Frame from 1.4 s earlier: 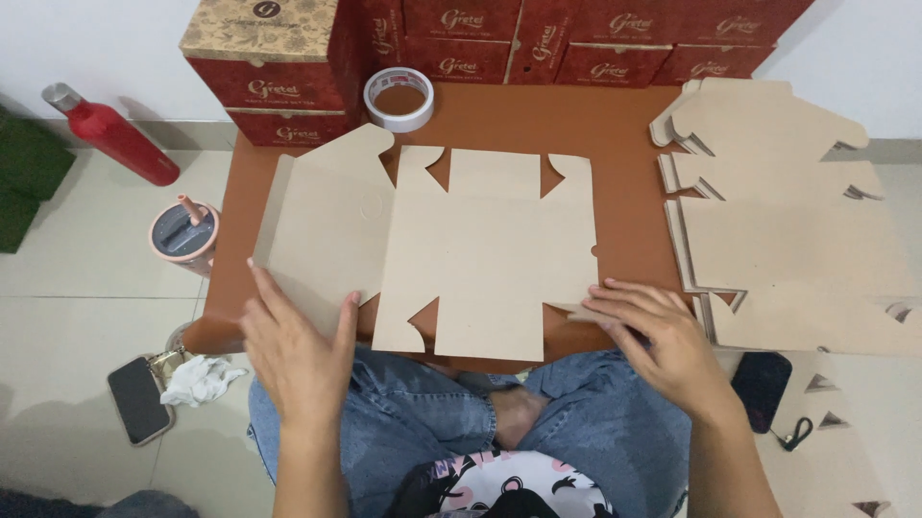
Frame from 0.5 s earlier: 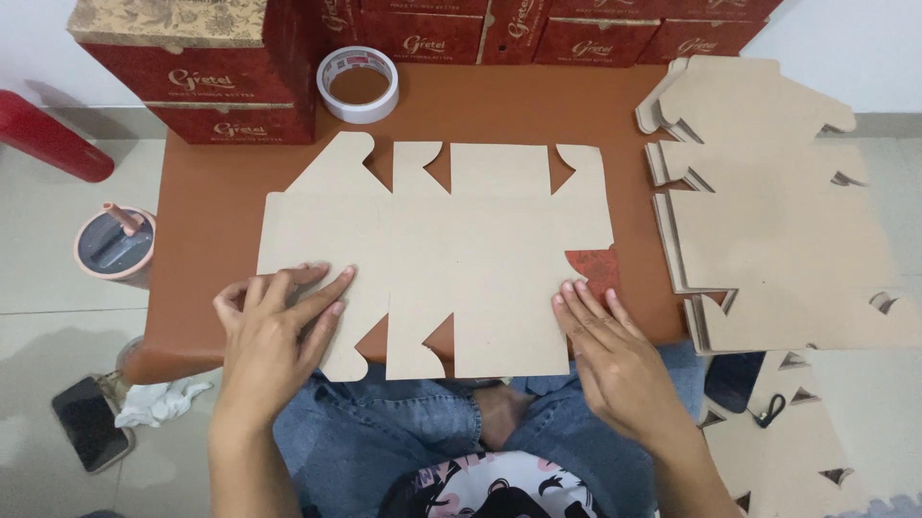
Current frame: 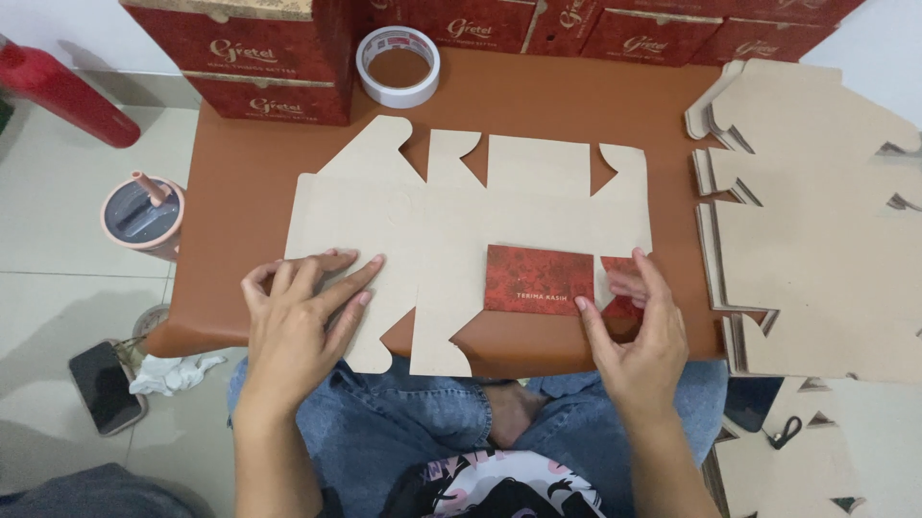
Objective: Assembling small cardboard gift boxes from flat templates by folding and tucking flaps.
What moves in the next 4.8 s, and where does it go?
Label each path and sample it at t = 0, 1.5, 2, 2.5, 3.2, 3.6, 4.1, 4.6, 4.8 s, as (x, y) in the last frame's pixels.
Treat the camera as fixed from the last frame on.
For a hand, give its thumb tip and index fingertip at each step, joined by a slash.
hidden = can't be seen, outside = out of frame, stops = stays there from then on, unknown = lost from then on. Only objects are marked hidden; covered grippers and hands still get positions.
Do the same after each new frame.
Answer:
red and kraft foldable cardboard gift box: (468, 245) (452, 237) (448, 238) (473, 232) (576, 280) (543, 290) (509, 256) (517, 230) (512, 225)
left hand: (372, 296)/(375, 264) (303, 310)/(326, 232) (301, 301)/(320, 229) (343, 317)/(353, 302) (453, 216)/(398, 125) (330, 381)/(299, 304) (378, 341)/(402, 328) (437, 363)/(431, 311) (425, 325)/(394, 272)
right hand: (581, 302)/(641, 252) (410, 361)/(403, 292) (383, 295)/(401, 236) (586, 309)/(652, 236) (545, 452)/(552, 389) (398, 472)/(417, 354) (614, 349)/(570, 320) (476, 348)/(463, 312) (451, 324)/(465, 270)

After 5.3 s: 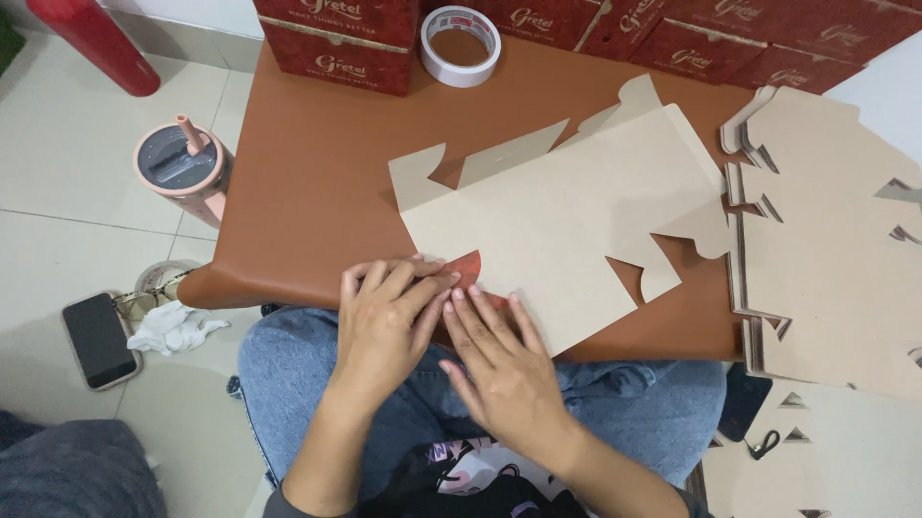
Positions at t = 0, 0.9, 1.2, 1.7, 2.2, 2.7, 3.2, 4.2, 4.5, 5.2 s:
red and kraft foldable cardboard gift box: (562, 216) (562, 193) (563, 192) (560, 204) (557, 217) (548, 216) (548, 221) (557, 218) (555, 224) (560, 233)
left hand: (446, 298)/(452, 277) (476, 301)/(513, 270) (485, 312)/(504, 270) (488, 322)/(492, 274) (496, 293)/(494, 243) (507, 292)/(508, 245) (508, 300)/(507, 247) (426, 311)/(379, 261) (408, 316)/(388, 312) (408, 322)/(395, 316)
right hand: (442, 366)/(447, 310) (567, 280)/(577, 242) (506, 335)/(528, 272) (651, 320)/(673, 273) (620, 270)/(649, 247) (578, 330)/(574, 288) (703, 266)/(750, 240) (565, 347)/(573, 331) (593, 326)/(595, 313) (599, 331)/(603, 323)

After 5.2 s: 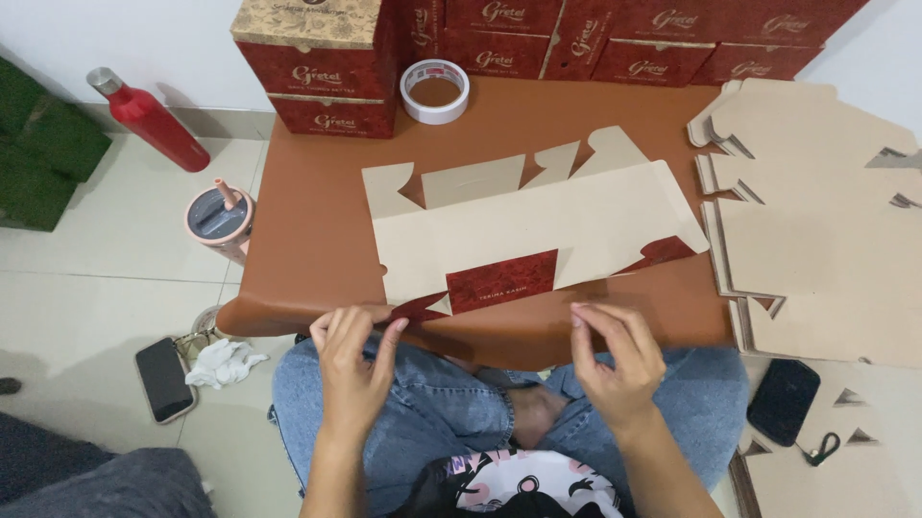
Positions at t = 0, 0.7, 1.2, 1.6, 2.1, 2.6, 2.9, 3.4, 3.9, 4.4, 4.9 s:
red and kraft foldable cardboard gift box: (530, 230) (539, 228) (550, 226) (546, 219) (548, 220) (551, 214) (545, 208) (538, 212) (526, 207) (529, 212) (548, 213)
left hand: (405, 325)/(393, 321) (438, 320)/(437, 312) (466, 312)/(479, 287) (465, 314)/(476, 291) (473, 281)/(478, 267) (490, 285)/(492, 273) (495, 282)/(478, 284) (495, 281)/(481, 282) (495, 281)/(483, 284) (505, 328)/(520, 291) (430, 262)/(478, 226)
right hand: (581, 316)/(580, 306) (513, 297)/(517, 300) (524, 293)/(520, 297) (523, 291)/(520, 293) (620, 282)/(605, 252) (541, 280)/(526, 277) (552, 275)/(530, 271) (591, 264)/(586, 266) (542, 266)/(525, 274) (617, 235)/(589, 242) (521, 322)/(523, 311)

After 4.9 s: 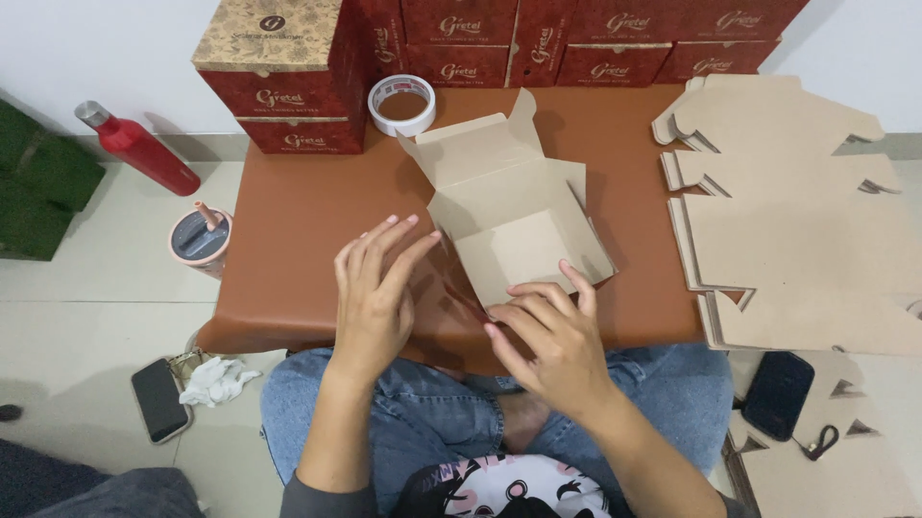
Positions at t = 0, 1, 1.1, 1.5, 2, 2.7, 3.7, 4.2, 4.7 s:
red and kraft foldable cardboard gift box: (507, 216) (530, 227) (530, 223) (529, 222) (524, 225) (531, 226) (536, 227) (549, 224) (565, 218)
left hand: (396, 271)/(437, 233) (549, 288)/(547, 267) (546, 277)/(539, 273) (556, 288)/(543, 279) (560, 286)/(559, 281) (502, 319)/(481, 226) (501, 270)/(497, 273) (547, 270)/(546, 277) (550, 263)/(553, 272)
right hand: (487, 325)/(488, 314) (605, 304)/(607, 295) (618, 303)/(624, 301) (626, 301)/(639, 306) (614, 300)/(623, 303) (601, 295)/(591, 281) (599, 295)/(590, 281) (599, 299)/(587, 285) (586, 303)/(576, 290)

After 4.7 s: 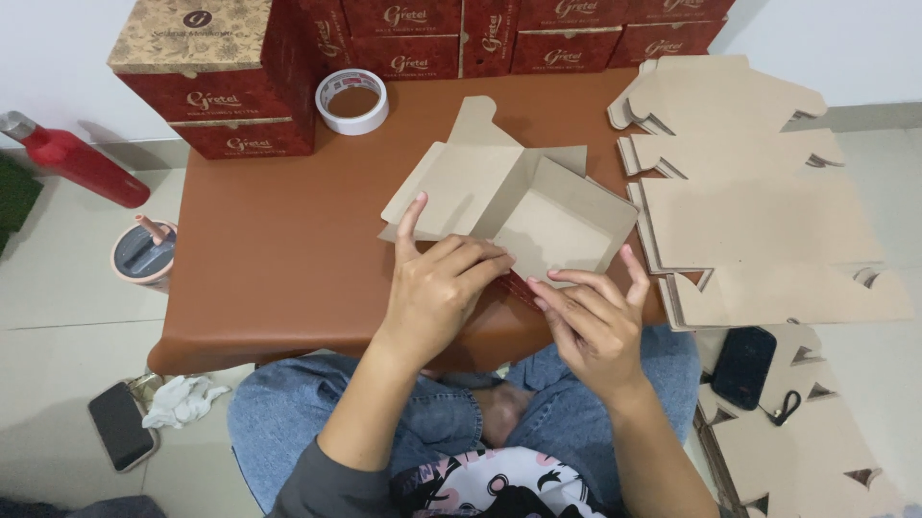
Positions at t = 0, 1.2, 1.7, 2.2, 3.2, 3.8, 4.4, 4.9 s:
red and kraft foldable cardboard gift box: (516, 209) (514, 206) (512, 218) (494, 229) (495, 222) (501, 224) (472, 197) (472, 215)
left hand: (503, 255)/(506, 264) (515, 298)/(525, 258) (518, 310)/(510, 255) (509, 343)/(492, 292) (515, 321)/(509, 314) (404, 116)/(406, 114) (354, 74)/(391, 94) (376, 188)/(385, 131)
right hand: (542, 293)/(530, 280) (521, 296)/(517, 287) (543, 305)/(535, 293) (591, 268)/(570, 262) (557, 283)/(544, 265) (642, 176)/(626, 149) (567, 85)/(551, 87) (572, 190)/(587, 141)

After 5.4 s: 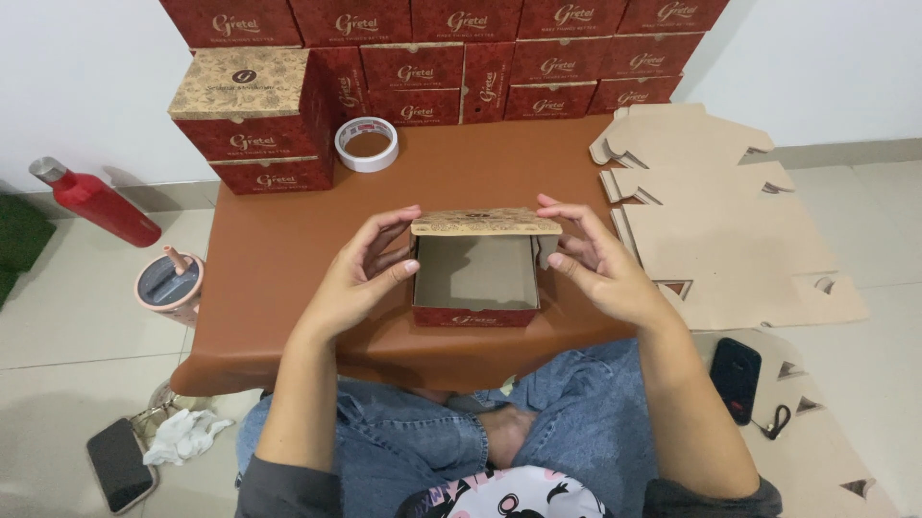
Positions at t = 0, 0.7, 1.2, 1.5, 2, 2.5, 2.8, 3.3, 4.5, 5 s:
red and kraft foldable cardboard gift box: (478, 266) (479, 268) (477, 270) (474, 266) (470, 268) (468, 264) (470, 264) (464, 262) (460, 257) (466, 250)
left hand: (417, 269)/(413, 217) (430, 274)/(409, 221) (416, 283)/(407, 227) (413, 294)/(414, 242) (430, 317)/(426, 259) (425, 305)/(436, 283) (428, 307)/(434, 278) (419, 302)/(425, 274) (425, 307)/(435, 280) (415, 305)/(426, 269)
right hand: (552, 256)/(544, 209) (536, 264)/(527, 214) (535, 274)/(525, 223) (537, 280)/(523, 228) (522, 321)/(520, 251) (526, 291)/(511, 278) (530, 291)/(509, 276) (521, 299)/(502, 281) (512, 298)/(496, 280) (513, 305)/(498, 276)

